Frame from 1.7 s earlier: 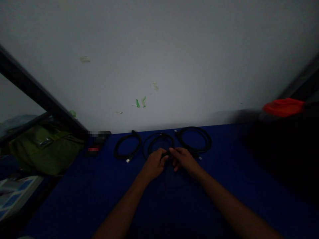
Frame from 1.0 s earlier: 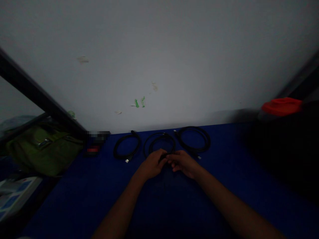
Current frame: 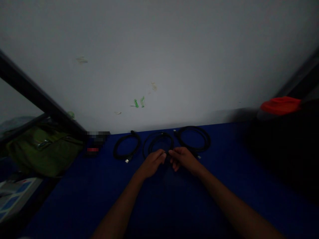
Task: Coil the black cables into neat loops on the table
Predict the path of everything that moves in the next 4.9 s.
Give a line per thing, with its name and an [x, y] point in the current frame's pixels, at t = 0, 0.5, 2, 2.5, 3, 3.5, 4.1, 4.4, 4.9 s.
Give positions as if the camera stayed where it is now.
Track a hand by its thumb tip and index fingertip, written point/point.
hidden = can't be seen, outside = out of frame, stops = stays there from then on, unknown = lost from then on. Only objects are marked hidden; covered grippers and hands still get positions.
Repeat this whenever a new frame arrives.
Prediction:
right hand: [167, 151]/[171, 158] [167, 152]/[170, 159] [164, 159]/[166, 159] [166, 157]/[164, 157] [167, 156]/[165, 158] [166, 154]/[167, 157] [166, 154]/[168, 158] [169, 154]/[169, 154] [168, 158]/[165, 158]

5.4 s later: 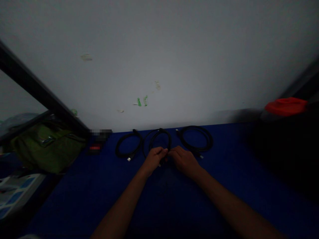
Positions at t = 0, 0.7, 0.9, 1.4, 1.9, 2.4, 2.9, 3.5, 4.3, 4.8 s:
coiled black cable: [158, 141] [157, 141] [157, 141] [157, 141] [134, 135] [128, 140] [128, 141] [128, 143] stops
coiled black cable: [196, 139] [196, 139] [196, 139] [196, 139] [196, 138] [187, 138] [169, 147] [160, 147] [156, 144] [157, 142]
left hand: [169, 148]/[166, 157] [169, 147]/[167, 156] [169, 147]/[167, 156] [166, 148]/[167, 154] [149, 141]/[147, 144] [139, 139]/[137, 145] [140, 138]/[138, 138] [172, 157]/[169, 162] [169, 153]/[166, 158] [165, 148]/[167, 153]
right hand: [173, 155]/[168, 156] [171, 151]/[170, 155] [170, 151]/[170, 155] [180, 141]/[179, 142] [186, 145]/[191, 143] [181, 147]/[183, 145] [174, 159]/[172, 160] [172, 155]/[171, 146] [171, 179]/[167, 184] [176, 157]/[174, 157]

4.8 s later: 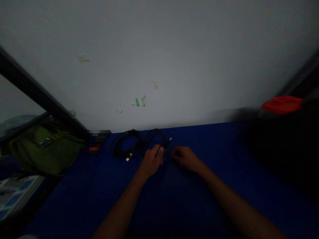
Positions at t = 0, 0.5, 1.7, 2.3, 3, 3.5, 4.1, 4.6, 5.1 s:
right hand: [175, 156]/[173, 157] [169, 152]/[170, 153] [172, 158]/[173, 156] [167, 156]/[168, 155] [168, 155]/[167, 156] [168, 155]/[168, 157] [168, 155]/[167, 155] [170, 157]/[167, 158] [168, 153]/[168, 155]

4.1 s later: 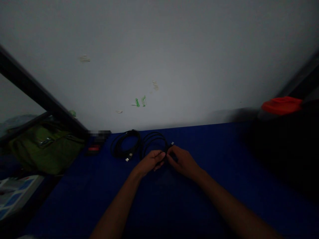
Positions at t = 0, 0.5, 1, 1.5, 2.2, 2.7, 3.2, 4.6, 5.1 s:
coiled black cable: [156, 145] [155, 146] [154, 145] [155, 145] [155, 145] [154, 145] [150, 134] [126, 144] [126, 144]
left hand: [167, 152]/[163, 161] [166, 152]/[163, 160] [166, 149]/[165, 158] [166, 150]/[164, 159] [166, 149]/[164, 159] [166, 150]/[165, 160] [158, 148]/[160, 154] [169, 157]/[168, 163] [169, 157]/[168, 163]
right hand: [168, 156]/[167, 155] [170, 158]/[167, 158] [168, 153]/[167, 156] [169, 155]/[169, 156] [170, 154]/[167, 155] [168, 154]/[169, 155] [174, 145]/[176, 150] [170, 154]/[171, 157] [170, 154]/[171, 157]

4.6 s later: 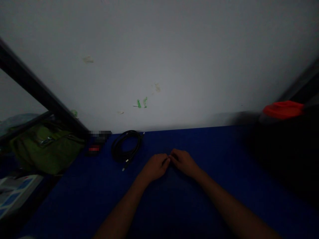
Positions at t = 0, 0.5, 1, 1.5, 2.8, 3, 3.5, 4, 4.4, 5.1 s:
coiled black cable: [127, 145] [127, 145] [127, 145] [127, 145] [127, 144] [128, 143] [125, 139] [154, 143] [157, 145] [157, 147]
left hand: [170, 159]/[168, 165] [170, 159]/[168, 165] [170, 159]/[168, 165] [170, 159]/[168, 165] [142, 142]/[136, 141] [143, 147]/[139, 146] [140, 142]/[138, 142] [167, 155]/[166, 155] [169, 159]/[168, 157] [166, 152]/[167, 155]

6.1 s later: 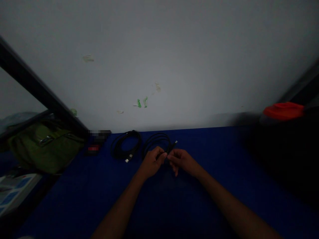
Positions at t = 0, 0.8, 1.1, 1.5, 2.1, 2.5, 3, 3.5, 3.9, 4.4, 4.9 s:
coiled black cable: [157, 146] [157, 145] [157, 146] [157, 146] [157, 148] [158, 146] [155, 146] [152, 141] [168, 141] [170, 140] [180, 140]
left hand: [166, 153]/[165, 157] [167, 154]/[165, 157] [168, 155]/[164, 159] [167, 153]/[164, 158] [169, 159]/[168, 160] [170, 157]/[168, 161] [166, 153]/[165, 158] [160, 148]/[156, 158] [156, 151]/[160, 158] [162, 153]/[170, 151] [168, 151]/[172, 152]
right hand: [167, 156]/[170, 161] [168, 158]/[168, 160] [167, 160]/[170, 162] [169, 157]/[169, 158] [171, 156]/[171, 158] [171, 151]/[172, 155] [179, 145]/[179, 148] [178, 152]/[182, 154] [163, 169]/[162, 155] [164, 171]/[159, 163] [172, 154]/[174, 153]

